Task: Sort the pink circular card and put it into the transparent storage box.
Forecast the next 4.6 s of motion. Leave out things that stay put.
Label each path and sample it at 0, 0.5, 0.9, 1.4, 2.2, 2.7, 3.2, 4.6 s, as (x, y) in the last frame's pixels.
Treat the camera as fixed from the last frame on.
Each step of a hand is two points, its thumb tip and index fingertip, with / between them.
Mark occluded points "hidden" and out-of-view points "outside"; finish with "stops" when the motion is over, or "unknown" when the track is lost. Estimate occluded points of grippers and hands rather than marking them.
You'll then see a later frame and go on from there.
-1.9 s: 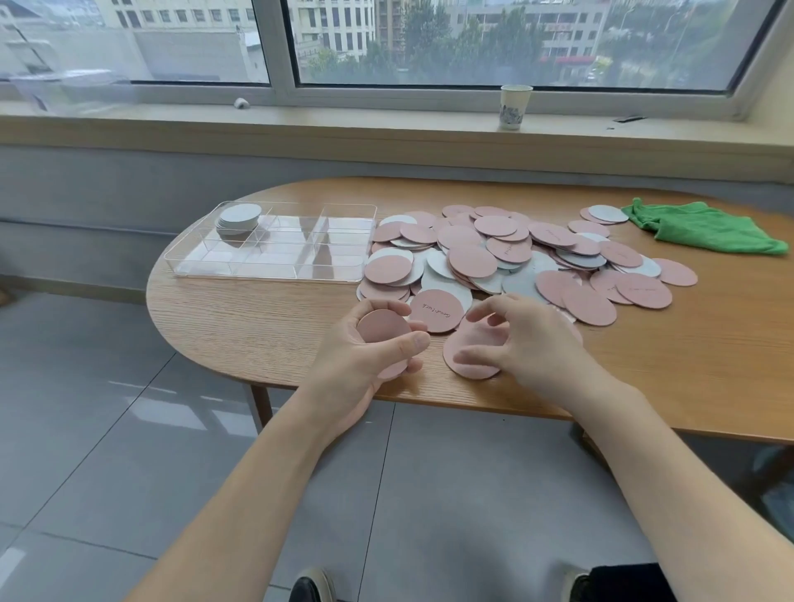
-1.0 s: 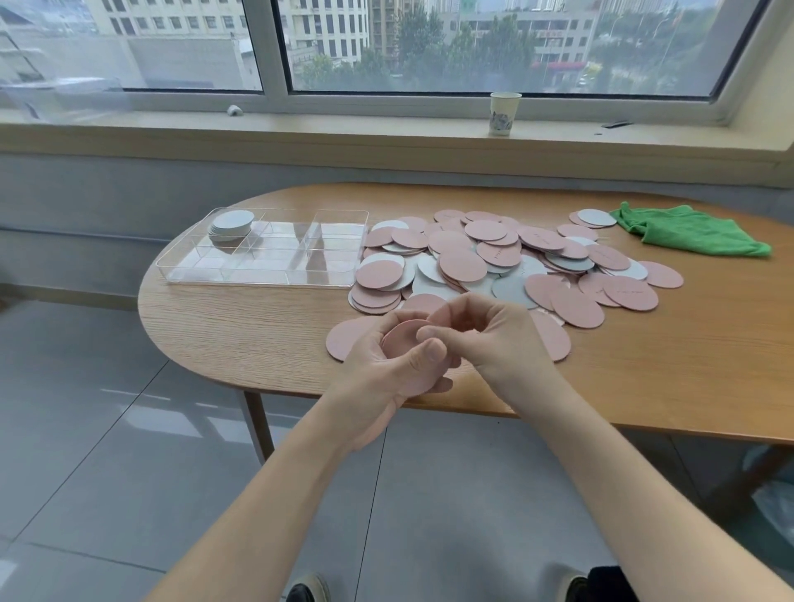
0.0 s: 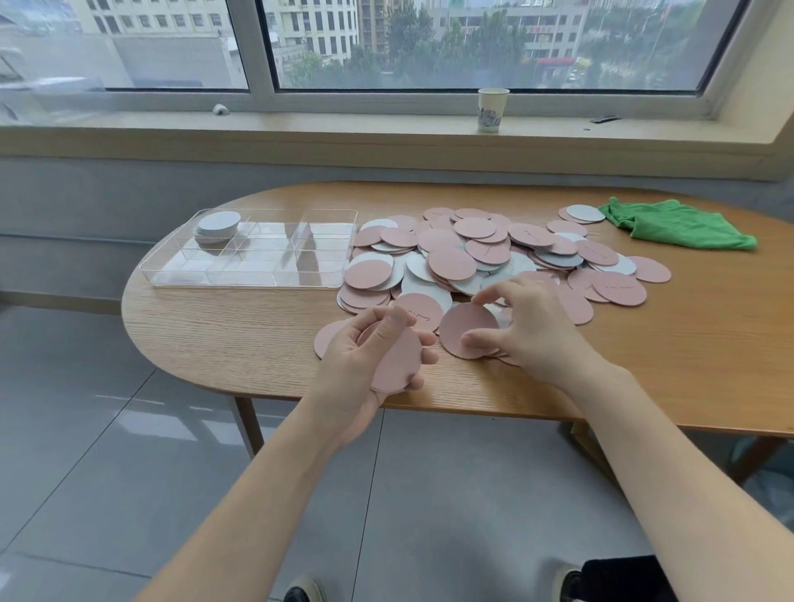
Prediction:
stack of pink circular cards: (391, 357) (386, 368) (373, 356) (343, 356) (324, 365) (282, 362) (274, 365) (293, 360)
pink circular card: (468, 330) (405, 346) hidden hidden hidden hidden hidden hidden
pink circular card with lettering: (417, 312) (417, 312) (417, 312) (412, 312) (312, 369) hidden hidden hidden
pink circular card: (331, 338) (331, 338) hidden hidden hidden (344, 336) (328, 315) hidden
pink circular card: hidden hidden hidden hidden hidden hidden (354, 346) (374, 333)
left hand: (405, 307)/(413, 321) (359, 291)/(417, 321) (384, 326)/(395, 318) (357, 305)/(366, 319) (344, 339)/(351, 324) (306, 345)/(301, 326) (272, 314)/(297, 321) (322, 344)/(319, 324)
right hand: (461, 338)/(473, 305) (427, 336)/(438, 331) (425, 309)/(435, 309) (408, 321)/(420, 285) (350, 368)/(362, 351) (337, 358)/(350, 308) (352, 302)/(355, 296) (371, 323)/(388, 317)

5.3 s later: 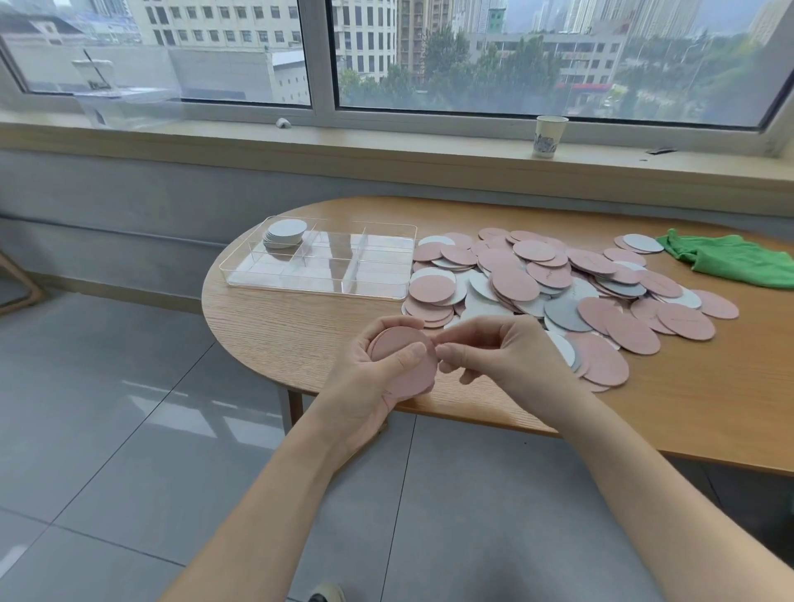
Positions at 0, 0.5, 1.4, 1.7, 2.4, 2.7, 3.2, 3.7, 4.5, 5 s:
stack of pink circular cards: (402, 361) (416, 356) (408, 328) (403, 328) (406, 336) (409, 336) (433, 343) (426, 340) (459, 346) (524, 346)
pink circular card: (432, 288) (432, 288) (431, 287) (436, 272) (406, 336) hidden hidden hidden hidden hidden
pink circular card: (515, 284) (515, 284) (515, 284) (515, 284) (515, 284) (515, 284) (512, 286) (500, 275) hidden hidden
left hand: (431, 348)/(422, 325) (436, 362)/(431, 324) (422, 332)/(418, 280) (425, 330)/(423, 294) (430, 325)/(423, 296) (435, 328)/(429, 299) (459, 339)/(456, 312) (454, 333)/(449, 307) (488, 339)/(482, 312) (554, 341)/(544, 312)
right hand: (442, 352)/(440, 345) (476, 306)/(475, 308) (421, 295)/(433, 266) (448, 263)/(454, 265) (430, 331)/(437, 330) (481, 308)/(484, 306) (501, 294)/(524, 274) (516, 275)/(524, 277) (528, 329)/(530, 325) (593, 364)/(608, 339)

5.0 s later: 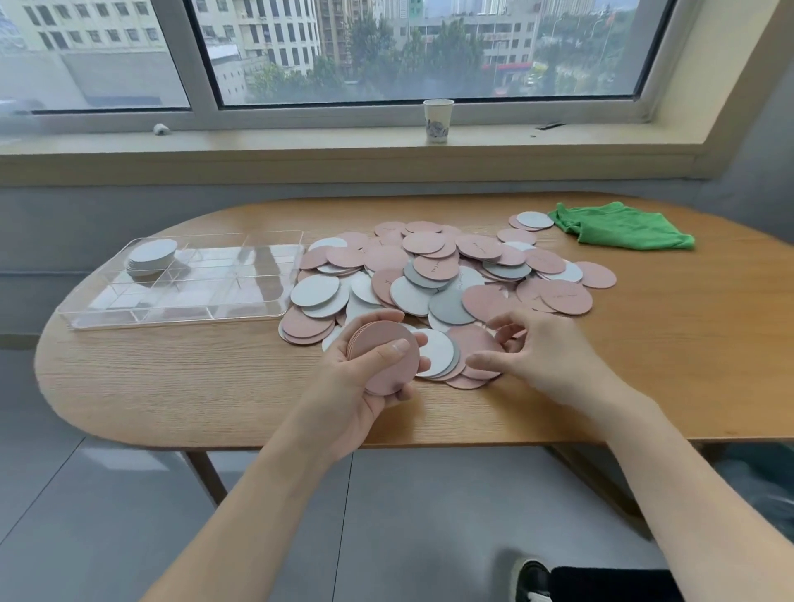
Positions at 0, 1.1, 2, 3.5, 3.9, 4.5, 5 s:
pink circular card: (478, 349) (391, 362) hidden hidden hidden hidden hidden
pink circular card: hidden hidden (470, 346) (386, 360) hidden hidden hidden
pink circular card: (466, 379) (466, 379) (466, 379) (466, 379) (475, 366) (467, 358) (442, 335)
right hand: (467, 360)/(486, 329) (428, 351)/(434, 337) (490, 348)/(491, 324) (443, 341)/(451, 323) (463, 382)/(474, 333) (470, 369)/(484, 347) (466, 335)/(477, 332)

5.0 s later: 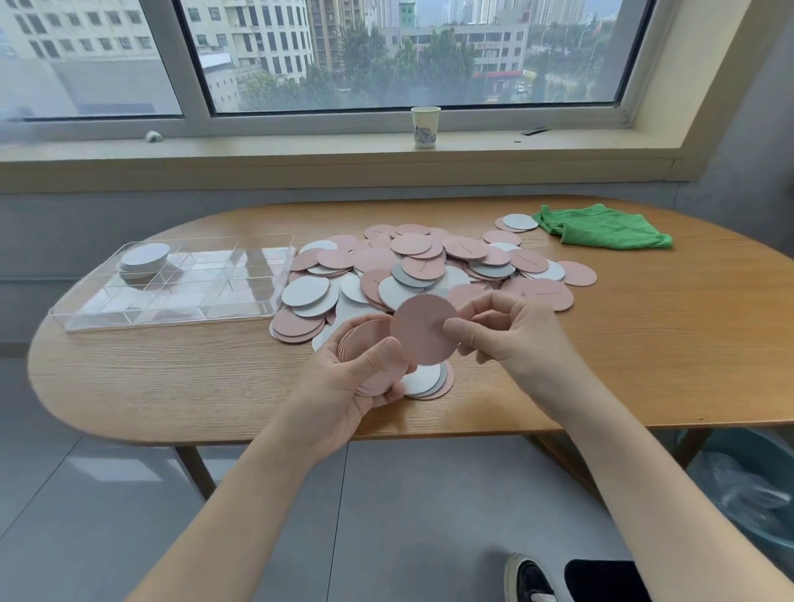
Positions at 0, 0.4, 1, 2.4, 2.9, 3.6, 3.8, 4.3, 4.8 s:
stack of pink circular cards: (371, 356) (372, 355) (373, 356) (372, 356) (372, 356) (395, 351) (397, 354) (395, 356) (390, 357)
pink circular card: (424, 329) (373, 355) hidden hidden hidden hidden hidden hidden hidden
pink circular card: (445, 381) (445, 381) (446, 374) (412, 337) (376, 359) hidden hidden hidden hidden
pink circular card: hidden hidden (498, 316) hidden hidden (494, 314) (482, 319) (487, 317) (423, 338)
left hand: (407, 343)/(393, 318) (394, 344)/(388, 324) (396, 347)/(390, 328) (403, 331)/(393, 317) (394, 347)/(388, 325) (422, 353)/(412, 320) (424, 355)/(412, 320) (423, 355)/(410, 319) (424, 337)/(410, 314)
right hand: (447, 329)/(458, 326) (414, 343)/(421, 333) (427, 400)/(432, 339) (440, 336)/(451, 313) (449, 320)/(460, 301) (484, 329)/(501, 289) (494, 326)/(507, 296) (481, 316)/(490, 291) (441, 328)/(448, 324)

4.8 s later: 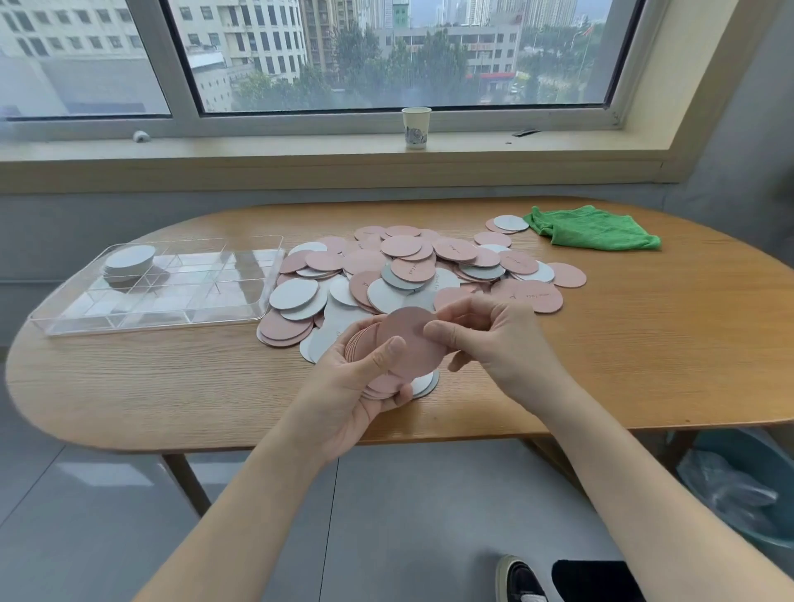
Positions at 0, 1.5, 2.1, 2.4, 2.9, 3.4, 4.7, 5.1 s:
stack of pink circular cards: (377, 361) (380, 355) (375, 352) (378, 356) (370, 363) (291, 344) (85, 268) (71, 281)
pink circular card: (452, 297) (433, 309) (440, 296) (385, 347) (378, 359) hidden hidden hidden
left hand: (410, 340)/(398, 317) (407, 343)/(398, 328) (392, 330)/(391, 323) (396, 335)/(397, 322) (387, 364)/(376, 321) (296, 356)/(281, 331) (25, 317)/(14, 311) (25, 319)/(9, 315)
right hand: (429, 331)/(436, 327) (451, 298)/(454, 289) (468, 289)/(464, 279) (400, 338)/(408, 328) (380, 338)/(374, 344) (281, 389)/(303, 292) (61, 301)/(88, 262) (49, 309)/(83, 278)

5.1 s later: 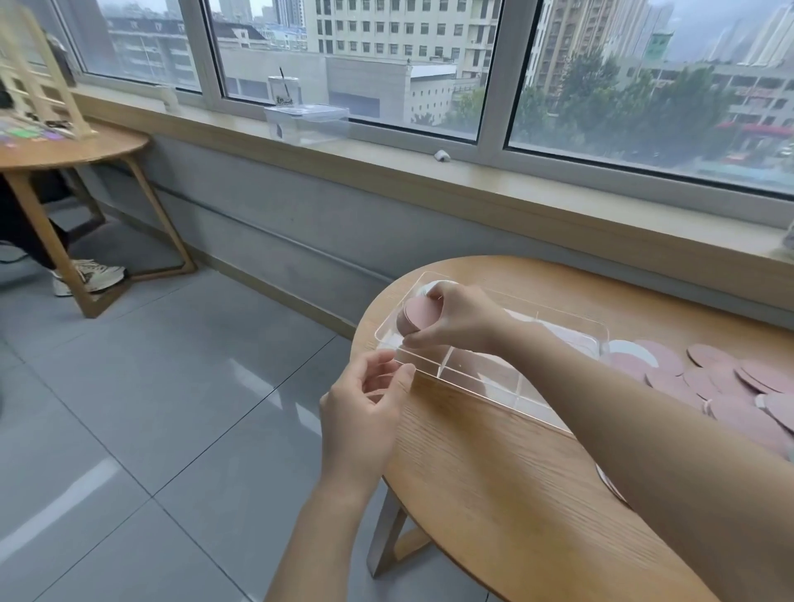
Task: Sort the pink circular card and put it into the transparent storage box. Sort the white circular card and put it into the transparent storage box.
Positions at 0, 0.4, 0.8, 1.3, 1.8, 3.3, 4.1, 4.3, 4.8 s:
stack of pink circular cards: (419, 315) (413, 325) (414, 329) stops
white circular card: outside outside outside outside outside outside (649, 542) (626, 540) (632, 543)
white circular card: hidden hidden hidden hidden hidden hidden outside (774, 584) (775, 593)
left hand: (410, 364)/(400, 354) (417, 371)/(403, 358) (425, 372)/(411, 359) (424, 372)/(409, 357) (555, 418)/(530, 385) outside (749, 573)/(769, 553) (726, 554)/(723, 544) outside/(733, 554)
right hand: (404, 342)/(423, 312) (406, 353)/(419, 322) (412, 355)/(413, 312) (426, 348)/(428, 304) (618, 450)/(611, 411) outside outside (759, 597)/(772, 534) (782, 568)/outside

